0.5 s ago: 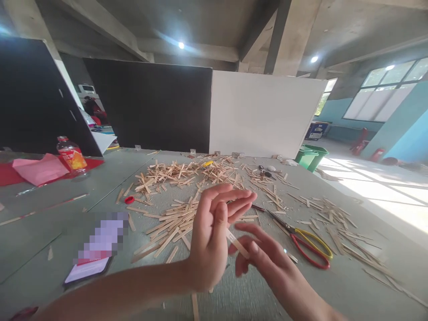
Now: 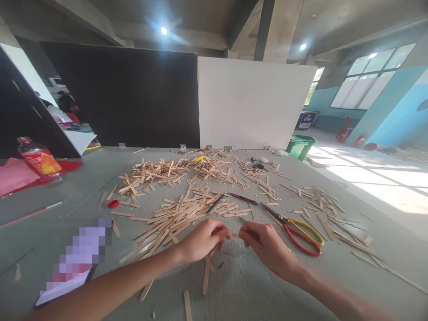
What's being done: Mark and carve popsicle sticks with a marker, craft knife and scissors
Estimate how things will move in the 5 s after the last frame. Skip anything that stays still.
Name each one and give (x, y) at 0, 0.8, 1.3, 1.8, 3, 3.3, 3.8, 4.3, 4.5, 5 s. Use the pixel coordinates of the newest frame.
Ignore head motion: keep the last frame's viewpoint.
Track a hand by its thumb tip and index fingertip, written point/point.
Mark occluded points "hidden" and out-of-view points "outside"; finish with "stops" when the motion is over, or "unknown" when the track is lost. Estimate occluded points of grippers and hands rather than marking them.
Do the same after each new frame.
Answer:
slim metal craft knife: (268, 239) (257, 226) (253, 238) (248, 243) (244, 245) (243, 245) (243, 245) (242, 246) stops
left hand: (231, 231)/(228, 243) (229, 237)/(220, 245) (227, 235)/(217, 246) (228, 235)/(217, 248) (223, 236)/(216, 249) (224, 235)/(216, 250) (221, 237)/(217, 250) stops
right hand: (241, 231)/(243, 243) (256, 227)/(253, 232) (251, 239)/(241, 235) (253, 249)/(239, 238) (256, 244)/(250, 249) (257, 244)/(251, 251) (255, 239)/(250, 247) (251, 237)/(247, 244) (253, 242)/(248, 249) (253, 242)/(247, 251)

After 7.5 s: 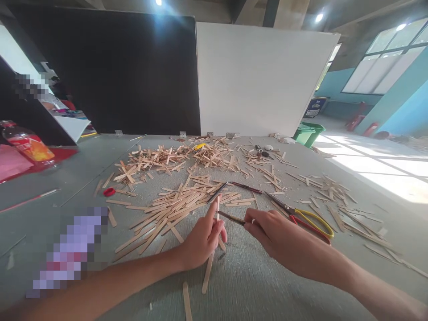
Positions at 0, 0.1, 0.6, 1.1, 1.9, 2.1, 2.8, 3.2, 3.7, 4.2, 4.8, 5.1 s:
marked wooden popsicle stick: (218, 215) (218, 216) (218, 218) (220, 218) (220, 215) (221, 217) (223, 211) (225, 212) (226, 213) (228, 217) stops
slim metal craft knife: (245, 224) (244, 230) (244, 230) (244, 229) (243, 224) (244, 226) (236, 231) stops
left hand: (226, 220)/(222, 198) (226, 220)/(222, 199) (227, 223)/(226, 205) (228, 227)/(227, 206) (228, 223)/(224, 201) (229, 223)/(224, 201) (224, 217)/(220, 238) (225, 222)/(218, 239) (225, 223)/(218, 239) (222, 226)/(219, 241) (223, 230)/(220, 244) (226, 224)/(220, 241)
right hand: (250, 224)/(252, 238) (247, 237)/(247, 252) unknown

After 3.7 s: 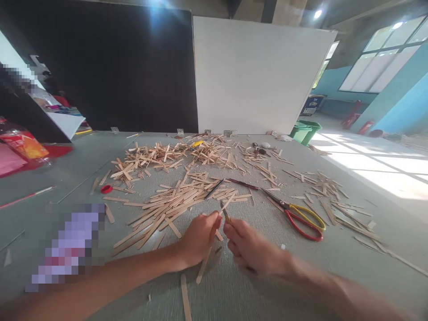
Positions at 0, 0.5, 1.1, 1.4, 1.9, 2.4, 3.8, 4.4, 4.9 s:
marked wooden popsicle stick: (223, 209) (224, 213) (226, 214) (226, 211) (225, 209) (227, 226) (230, 225) (215, 204) (218, 202)
slim metal craft knife: (231, 227) (232, 229) (233, 228) (232, 227) (240, 225) (241, 233) (247, 225) (268, 193) (262, 192)
left hand: (221, 219)/(215, 235) (219, 222)/(215, 236) (220, 225)/(217, 239) (222, 220)/(217, 236) (230, 218)/(226, 216) (239, 242)/(232, 220) (241, 246)/(232, 227) (228, 214)/(222, 201) (232, 215)/(232, 205)
right hand: (219, 232)/(232, 239) (221, 229)/(232, 239) (229, 228)/(234, 239) (225, 226)/(232, 237) (233, 218)/(238, 233) (236, 233)/(252, 243) (246, 227)/(265, 234) (265, 192)/(276, 207) (262, 191)/(252, 194)

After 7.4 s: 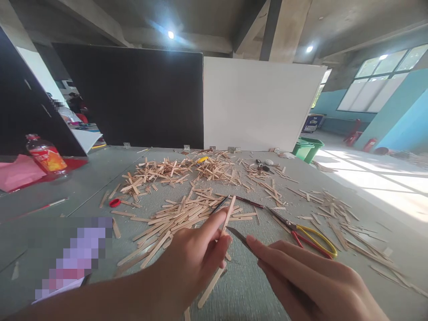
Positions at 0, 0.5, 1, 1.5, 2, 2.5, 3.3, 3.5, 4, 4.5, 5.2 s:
marked wooden popsicle stick: (226, 222) (228, 224) (228, 225) (227, 219) (230, 220) (232, 251) (233, 264) (236, 261) (237, 257) (240, 250) (240, 238)
slim metal craft knife: (263, 259) (263, 262) (263, 262) (267, 259) (268, 254) (274, 205) (281, 225) (290, 223) (276, 238) (282, 240) (281, 237)
left hand: (231, 235)/(236, 228) (230, 238)/(233, 213) (232, 241)/(235, 219) (233, 227)/(239, 224) (227, 231)/(235, 227) (237, 245)/(235, 254) (232, 267)/(241, 247) (238, 285)/(245, 253) (240, 280)/(242, 245) (228, 250)/(227, 255) (229, 235)/(229, 236)
right hand: (267, 270)/(241, 239) (269, 271)/(241, 244) (269, 274)/(240, 245) (268, 264)/(237, 239) (262, 248)/(241, 237) (269, 208)/(264, 212) (272, 214)/(259, 202) (264, 218)/(268, 226) (246, 237)/(252, 247) (254, 222)/(255, 233) (255, 221)/(260, 232)

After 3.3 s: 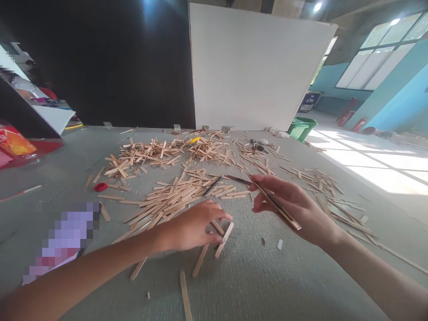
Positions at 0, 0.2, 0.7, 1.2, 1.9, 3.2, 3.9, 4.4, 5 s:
marked wooden popsicle stick: (225, 239) (228, 236) (229, 233) (232, 226) (232, 215) (229, 234) (225, 230) stops
slim metal craft knife: (274, 202) (283, 199) (267, 214) (272, 215) (272, 212) (270, 227) (252, 218) (254, 218) (254, 223)
left hand: (224, 242)/(233, 224) (229, 256)/(237, 228) (232, 252)/(234, 222) (220, 227)/(219, 232) (221, 214)/(221, 214) (225, 251)/(242, 230) (230, 245)/(234, 218) (228, 244)/(234, 218) (229, 242)/(236, 225)
right hand: (266, 191)/(252, 181) (256, 196)/(260, 203) (238, 214)/(244, 223) (246, 201)/(247, 210) (247, 199)/(251, 209) (241, 220)/(251, 231) (227, 215)/(237, 227) (228, 214)/(237, 227) (228, 217)/(241, 229)

